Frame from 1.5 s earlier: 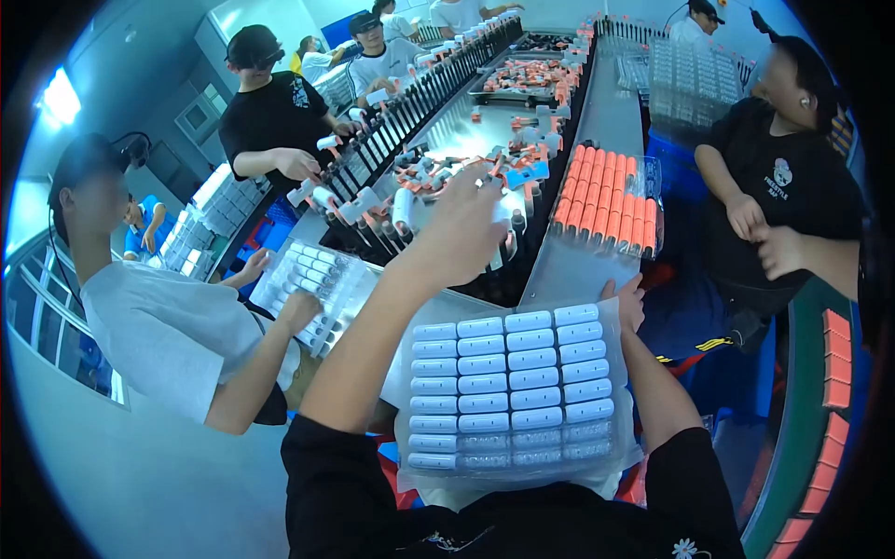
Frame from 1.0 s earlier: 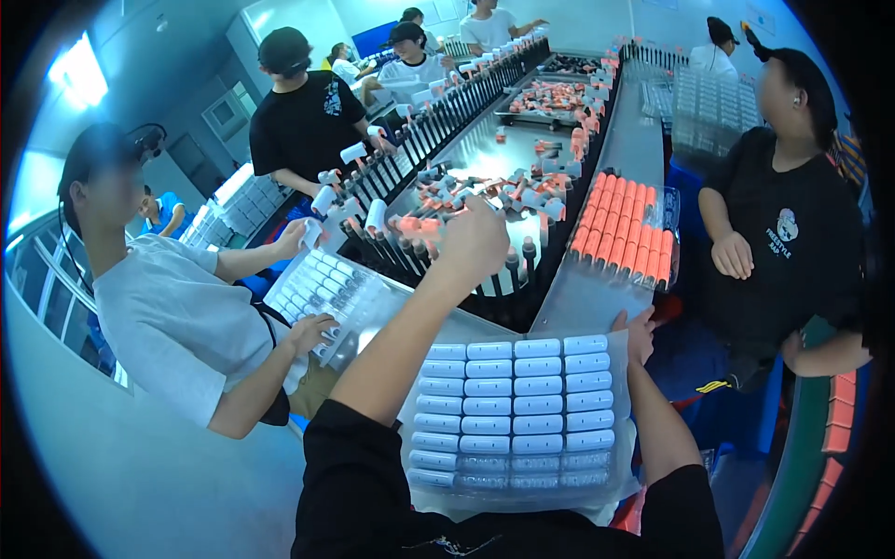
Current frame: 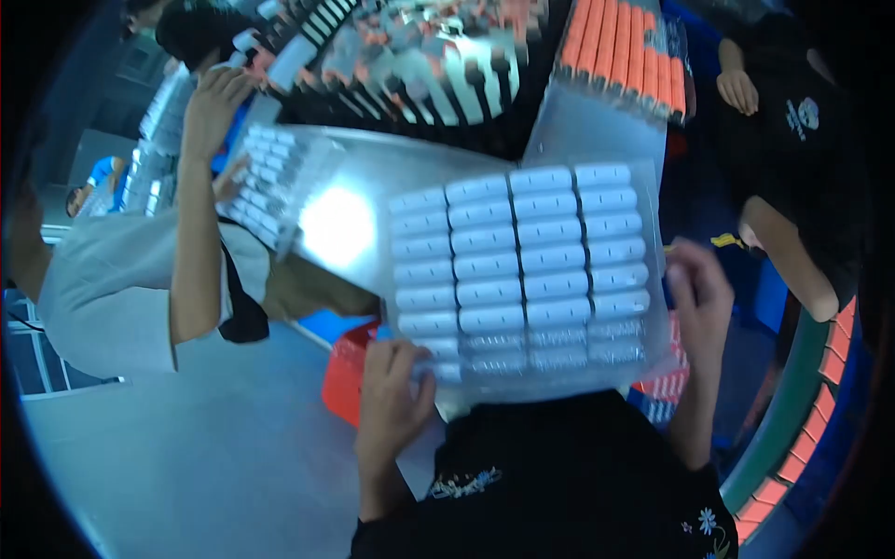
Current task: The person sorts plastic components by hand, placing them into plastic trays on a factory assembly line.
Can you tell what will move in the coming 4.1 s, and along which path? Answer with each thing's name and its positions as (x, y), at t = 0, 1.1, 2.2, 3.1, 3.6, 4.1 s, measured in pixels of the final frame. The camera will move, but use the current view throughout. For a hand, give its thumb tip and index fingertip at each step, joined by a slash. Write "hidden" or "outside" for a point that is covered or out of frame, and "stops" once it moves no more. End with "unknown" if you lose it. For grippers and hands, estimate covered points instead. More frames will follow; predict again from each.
clear plastic blister tray: (520, 277) (521, 267) (520, 272) (535, 265) (530, 274) (530, 274)
white plastic shells: (435, 361) outside (457, 119) hidden hidden hidden
white plastic shells: (618, 291) (618, 291) (618, 291) (618, 291) (621, 288) (635, 50)
left hand: (428, 374)/(425, 350) (502, 0)/outside (457, 94)/(423, 115) (464, 141)/(439, 132) (542, 320)/(532, 275) (518, 324)/(509, 276)
right hand: (680, 271)/(682, 246) (636, 209)/(638, 198) (629, 215)/(633, 202) (658, 219)/(657, 204) (632, 311)/(625, 266) (638, 56)/(636, 23)

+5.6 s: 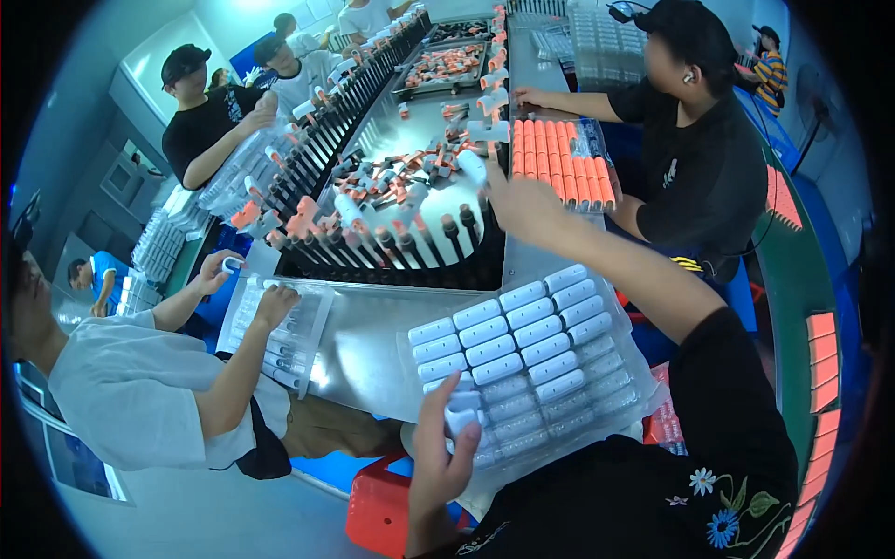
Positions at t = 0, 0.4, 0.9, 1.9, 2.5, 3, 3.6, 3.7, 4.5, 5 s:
white plastic shells: (463, 415) (474, 186) (399, 183) hidden hidden hidden hidden hidden hidden hidden
white plastic shells: (557, 377) (557, 377) (550, 360) (427, 213) (469, 187) (391, 194) hidden hidden hidden hidden
white plastic shells: (455, 414) (455, 414) (455, 414) (455, 414) (473, 406) (480, 401) (418, 247) (441, 213) (347, 193) (366, 265)
white plastic shells: (587, 319) (587, 319) (587, 319) (587, 319) (587, 319) (587, 319) (591, 318) (587, 319) (576, 227) (533, 171)
left hand: (473, 422)/(453, 379) (485, 186)/(469, 192) (423, 187)/(390, 192) (395, 259)/(379, 266) (469, 431)/(452, 400) (462, 421)/(455, 390) (440, 262)/(420, 231) (453, 218)/(432, 201) (373, 198)/(351, 188) (372, 258)/(355, 266)
right hand: (494, 200)/(498, 178) (565, 357)/(559, 331) (564, 380)/(544, 359) (431, 237)/(430, 198) (480, 165)/(443, 175) (418, 234)/(419, 217) (600, 331)/(587, 300) (597, 334)/(582, 302) (580, 254)/(564, 201) (523, 170)/(515, 150)

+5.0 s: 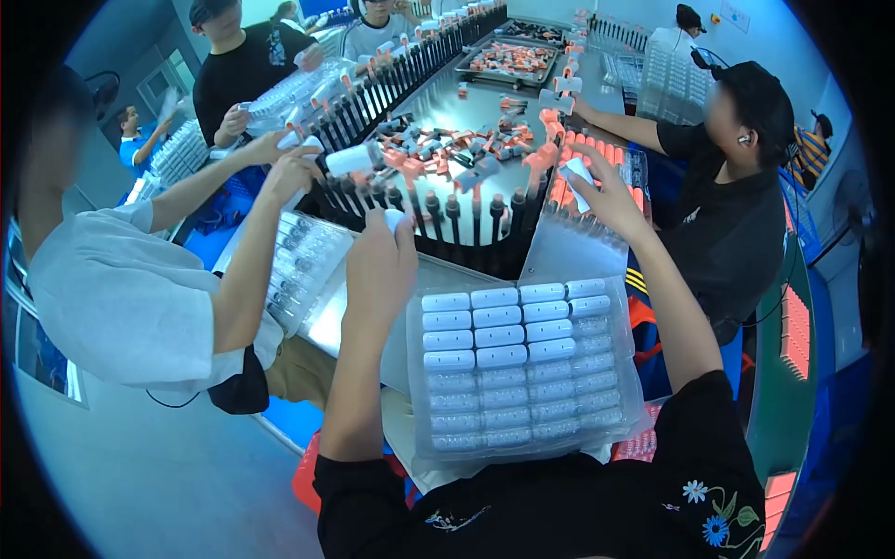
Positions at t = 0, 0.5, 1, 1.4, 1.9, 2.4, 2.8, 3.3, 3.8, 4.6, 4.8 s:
white plastic shells: (394, 222) (407, 212) (437, 172) (451, 150) hidden hidden hidden hidden hidden hidden hidden
white plastic shells: (578, 179) (578, 151) (459, 194) hidden hidden hidden hidden hidden hidden hidden hidden
white plastic shells: (550, 340) (550, 340) (550, 340) (550, 340) (550, 340) (542, 342) (591, 208) (581, 136) (532, 191) (429, 211) (535, 167)
white plastic shells: (449, 351) (449, 351) (449, 351) (449, 351) (449, 351) (456, 355) (454, 351) (423, 316) (359, 393) (384, 374) (388, 390)
left hand: (405, 216)/(385, 220) (419, 206)/(407, 201) (452, 166)/(440, 166) (472, 156)/(458, 160) (464, 348)/(457, 314) (461, 381)/(452, 338) (443, 357)/(453, 332) (434, 347)/(423, 304) (349, 395)/(351, 368) (378, 382)/(368, 346) (393, 398)/(382, 356)
right hand: (569, 175)/(565, 155) (561, 153)/(571, 137) (468, 218)/(477, 191) (583, 307)/(577, 290) (565, 349)/(550, 322) (560, 356)/(545, 321) (589, 222)/(582, 178) (584, 142)/(584, 120) (531, 197)/(535, 171) (424, 235)/(433, 214) (526, 181)/(548, 180)

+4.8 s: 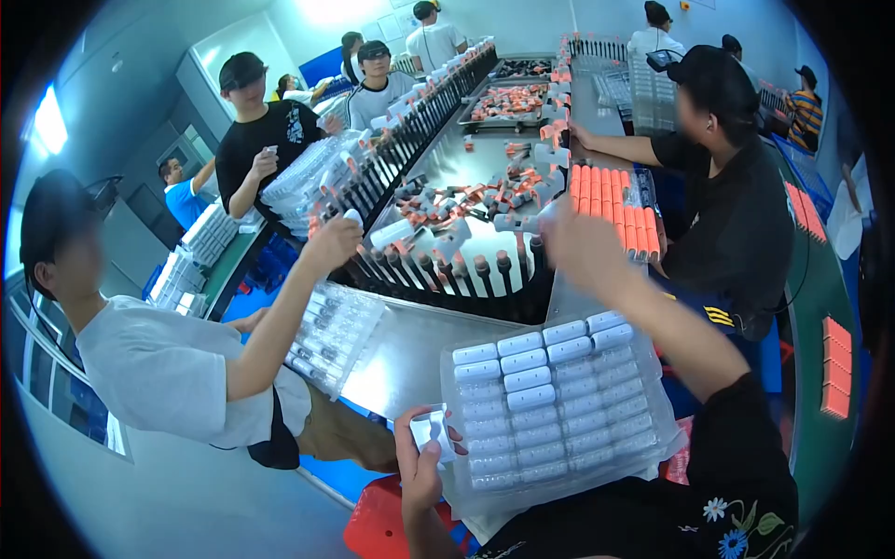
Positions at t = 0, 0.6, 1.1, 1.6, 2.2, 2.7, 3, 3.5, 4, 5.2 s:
white plastic shells: (551, 214) (506, 223) hidden hidden hidden hidden hidden hidden hidden hidden
white plastic shells: (432, 435) (470, 435) (482, 206) (483, 266) (464, 222) hidden hidden hidden hidden hidden
white plastic shells: (608, 328) (608, 328) (608, 328) (618, 326) (613, 318) (543, 188) (495, 222) (528, 184) hidden hidden
white plastic shells: (529, 389) (529, 389) (529, 389) (529, 389) (529, 389) (529, 389) (529, 389) (539, 381) (529, 343) (391, 224)
white plastic shells: (566, 341) (566, 341) (566, 341) (566, 341) (566, 341) (566, 341) (566, 341) (566, 341) (570, 327) (500, 219)
left hand: (436, 442)/(426, 405) (475, 446)/(466, 406) (502, 212)/(475, 202) (493, 264)/(469, 269) (484, 236)/(463, 226) (493, 414)/(488, 400) (528, 407)/(524, 382) (533, 399)/(534, 369) (527, 349)/(534, 313) (412, 231)/(390, 241)
right hand: (544, 229)/(564, 224) (521, 258)/(529, 242) (628, 401)/(621, 383) (634, 337)/(624, 315) (622, 335)/(604, 300) (536, 205)/(537, 197) (496, 244)/(506, 223) (535, 203)/(517, 184) (549, 316)/(535, 293) (504, 232)/(498, 201)

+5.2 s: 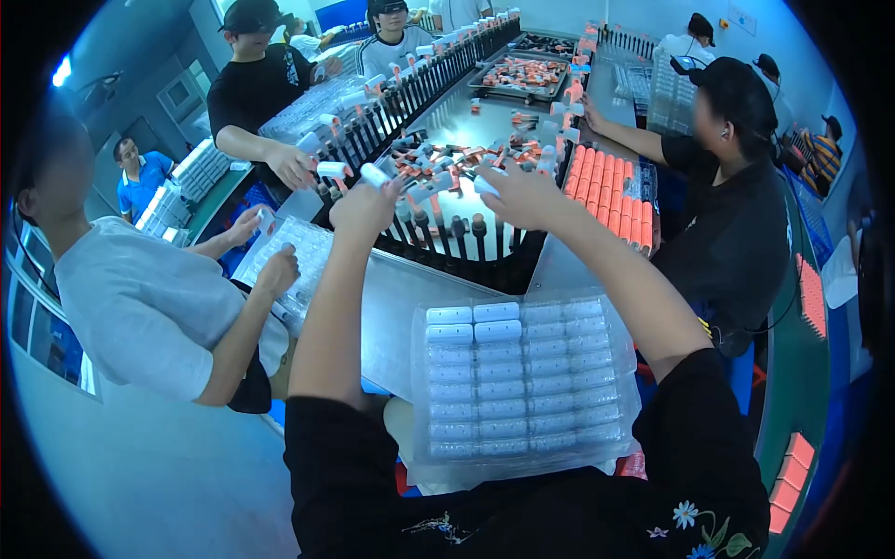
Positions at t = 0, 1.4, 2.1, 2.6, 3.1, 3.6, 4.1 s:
white plastic shells: (487, 184) (408, 170) hidden hidden hidden hidden hidden
white plastic shells: (449, 324) (449, 324) (461, 309) (438, 174) (381, 171) (415, 300) (497, 246)
white plastic shells: (496, 321) (496, 321) (490, 311) (483, 328) (523, 278) (541, 146) hidden
left hand: (394, 187)/(371, 195) (439, 287)/(429, 282) (463, 324)/(457, 283) (449, 174)/(415, 178) (403, 171)/(389, 185) (423, 304)/(409, 292) (497, 262)/(497, 220)
right hand: (489, 198)/(488, 167) (419, 188)/(417, 160) (503, 315)/(496, 298) (498, 326)/(494, 314) (532, 299)/(528, 246) (525, 169)/(540, 155) (497, 273)/(503, 237)

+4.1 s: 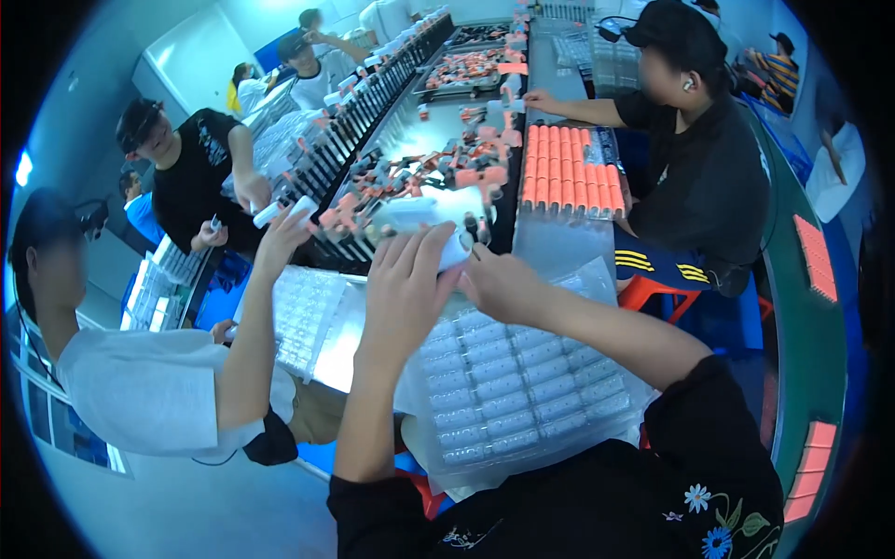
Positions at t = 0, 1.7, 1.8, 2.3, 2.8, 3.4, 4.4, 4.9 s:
clear plastic blister tray: (520, 375) (572, 335) (605, 352) (706, 425) (675, 478) (684, 417) stops
thin white liner sheet: hidden (580, 351) (621, 342) (710, 433) (656, 495) (733, 461) (728, 408) hidden
left hand: (457, 265)/(445, 225) (394, 421)/(399, 408) (439, 422)/(444, 407) (645, 431)/(641, 429) (662, 418)/(657, 422) (669, 371)/(666, 369) (668, 378)/(664, 369) (711, 401)/(714, 388)
right hand: (466, 274)/(465, 237) (680, 342)/(659, 326) (707, 351)/(684, 341) (732, 472)/(727, 461) (671, 516)/(667, 507) (722, 482)/(729, 477) (742, 410)/(749, 408) (717, 398)/(724, 387)

